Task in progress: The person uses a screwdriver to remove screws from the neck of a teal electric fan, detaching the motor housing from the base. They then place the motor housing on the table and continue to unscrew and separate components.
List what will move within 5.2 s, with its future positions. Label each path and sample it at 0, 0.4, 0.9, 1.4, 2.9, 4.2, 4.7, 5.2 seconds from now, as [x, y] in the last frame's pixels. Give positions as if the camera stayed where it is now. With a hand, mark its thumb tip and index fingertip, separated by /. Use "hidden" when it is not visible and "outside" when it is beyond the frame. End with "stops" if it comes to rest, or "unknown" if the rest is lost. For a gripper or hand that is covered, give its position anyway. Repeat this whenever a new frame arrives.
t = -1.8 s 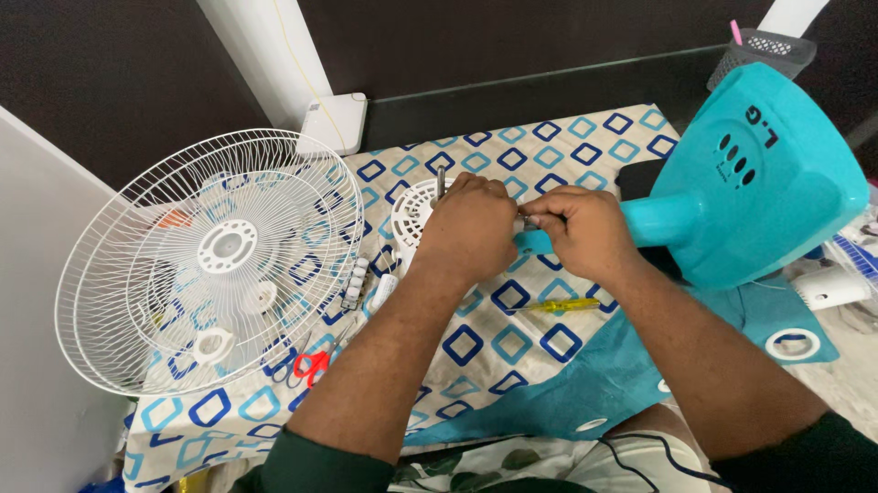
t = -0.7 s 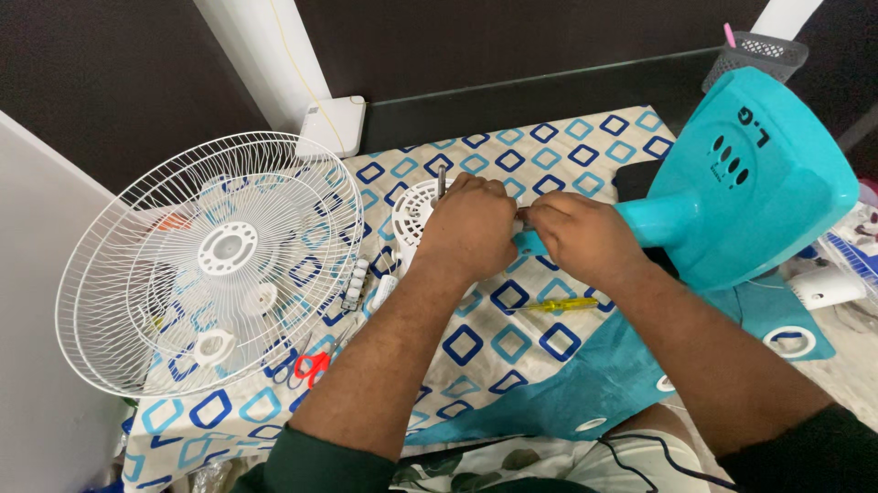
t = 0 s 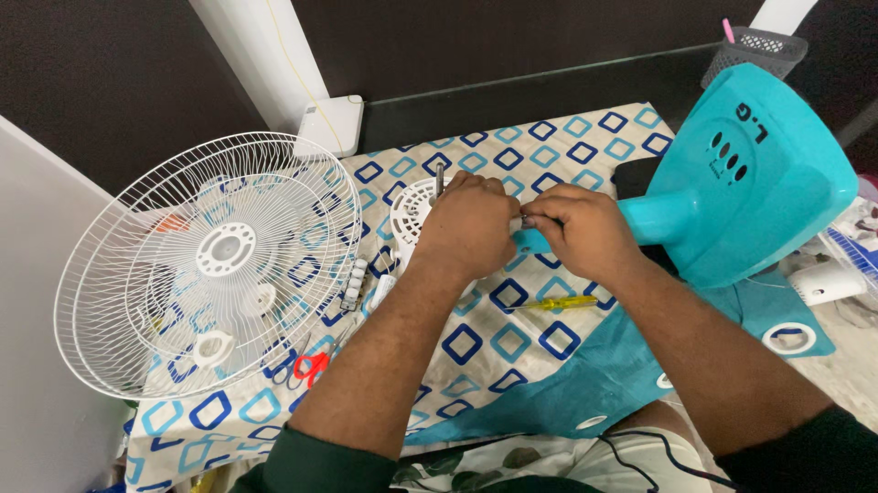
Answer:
yellow-handled screwdriver: [556, 303] [556, 303] [556, 303] [556, 303] [554, 164] [533, 167] [533, 170] [540, 273]
right hand: [533, 221]/[528, 214] [533, 221]/[528, 213] [532, 222]/[528, 212] [553, 245]/[547, 230] [543, 167]/[558, 140] [525, 170]/[537, 126] [523, 171]/[536, 128] [543, 194]/[527, 192]

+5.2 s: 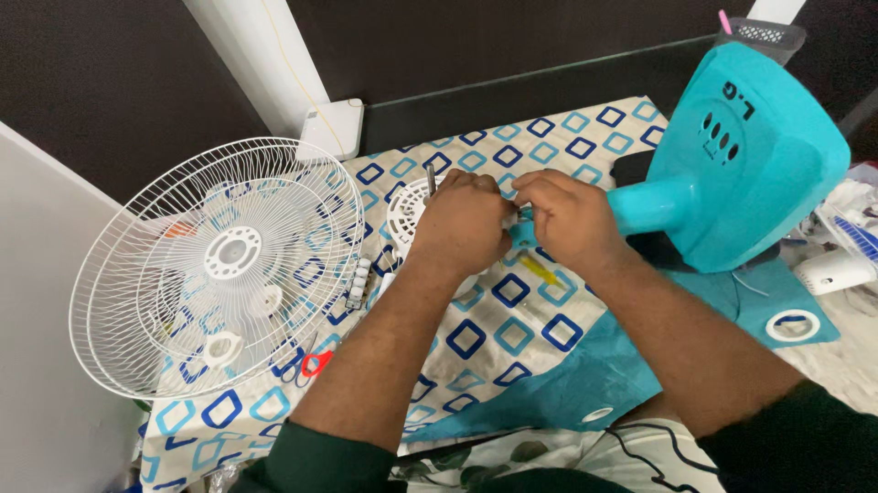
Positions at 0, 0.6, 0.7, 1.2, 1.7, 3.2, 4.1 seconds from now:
small metal screw: hidden hidden hidden [519, 296] [522, 294] [523, 296] [542, 245]
right hand: [537, 188]/[521, 186] [513, 350]/[509, 293] [519, 327]/[514, 282] [530, 307]/[516, 292] [529, 301]/[521, 290] [525, 305]/[523, 291] [546, 246]/[545, 235]

